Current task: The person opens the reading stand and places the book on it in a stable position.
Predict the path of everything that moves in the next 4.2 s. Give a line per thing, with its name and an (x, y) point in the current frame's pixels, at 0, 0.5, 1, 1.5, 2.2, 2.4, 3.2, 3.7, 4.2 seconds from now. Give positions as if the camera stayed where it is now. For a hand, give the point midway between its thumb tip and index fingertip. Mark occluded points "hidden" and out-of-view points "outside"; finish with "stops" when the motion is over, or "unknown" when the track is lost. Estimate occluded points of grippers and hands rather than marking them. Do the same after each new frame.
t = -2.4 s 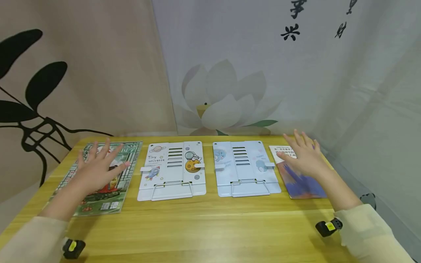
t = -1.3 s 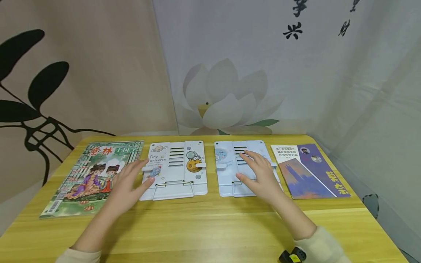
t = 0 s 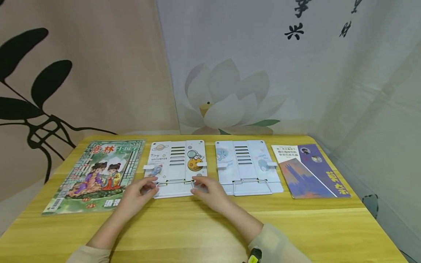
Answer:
left hand: (155, 183) (156, 188) (155, 187) (155, 188) (147, 162) (147, 156) (153, 156) (151, 154) (150, 149)
right hand: (188, 183) (188, 185) (188, 184) (188, 185) (199, 160) (202, 155) (199, 154) (198, 153) (199, 149)

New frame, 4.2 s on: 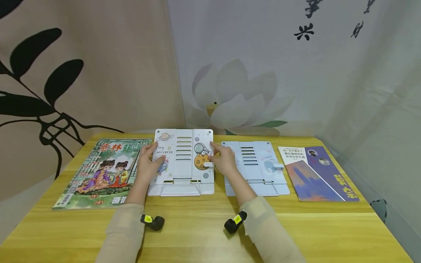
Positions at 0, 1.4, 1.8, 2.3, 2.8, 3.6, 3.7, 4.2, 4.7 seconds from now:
white astronaut-print reading stand: (183, 162) (180, 161) (174, 162) (173, 169) (173, 174) stops
left hand: (157, 148) (152, 135) (150, 131) (164, 131) (176, 140) (159, 137) (157, 136) (160, 136) (164, 136)
right hand: (205, 149) (202, 158) (191, 166) (177, 180) (166, 188) (186, 180) (188, 180) (190, 189) (191, 188)

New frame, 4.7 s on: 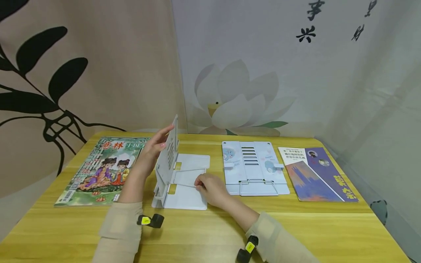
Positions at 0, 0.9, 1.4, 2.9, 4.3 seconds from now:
white astronaut-print reading stand: (174, 172) (184, 173) (185, 172) (181, 176) (186, 166)
left hand: (167, 134) (193, 142) (195, 143) (191, 129) (160, 136)
right hand: (192, 186) (194, 184) (193, 184) (189, 180) (212, 140)

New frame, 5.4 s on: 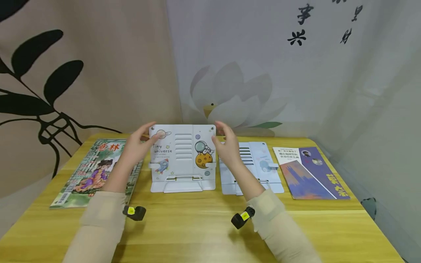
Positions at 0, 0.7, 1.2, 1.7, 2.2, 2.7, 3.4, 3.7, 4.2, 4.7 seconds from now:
green illustrated magazine: (102, 172) (102, 172) (102, 172) (106, 171) (106, 173) (106, 180) (103, 174) (101, 172) (98, 151) (121, 123)
left hand: (153, 129) (95, 153) (78, 163) (75, 170) (76, 174) (75, 176) (66, 172) (62, 171) (52, 155) (76, 137)
right hand: (209, 130) (156, 175) (136, 189) (130, 192) (125, 189) (127, 196) (125, 195) (123, 195) (128, 181) (159, 156)

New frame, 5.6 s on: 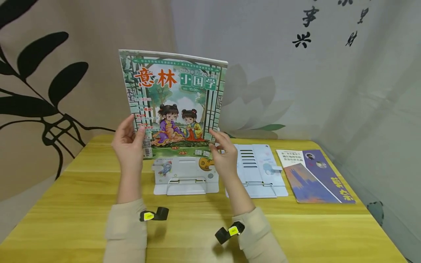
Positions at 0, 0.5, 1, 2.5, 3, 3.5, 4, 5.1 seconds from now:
green illustrated magazine: (174, 107) (176, 111) (177, 110) (176, 138) stops
left hand: (135, 121) (135, 120) (135, 121) (137, 137) (156, 132) (210, 152) (233, 176) (233, 181)
right hand: (205, 137) (205, 137) (206, 136) (207, 148) (234, 153) (257, 164) (267, 176) (264, 180)

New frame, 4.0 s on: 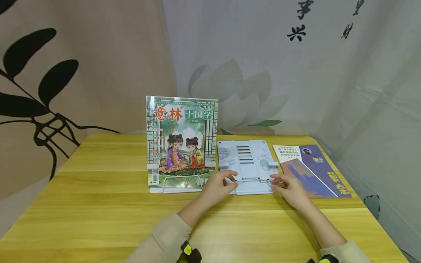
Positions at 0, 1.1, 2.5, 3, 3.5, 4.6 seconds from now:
light blue reading stand: (249, 167) (250, 168) (252, 168) (252, 168) (253, 167) (258, 162)
left hand: (234, 179) (234, 184) (231, 160) (228, 161) (229, 161) (232, 152)
right hand: (267, 181) (264, 184) (269, 162) (265, 162) (266, 161) (281, 149)

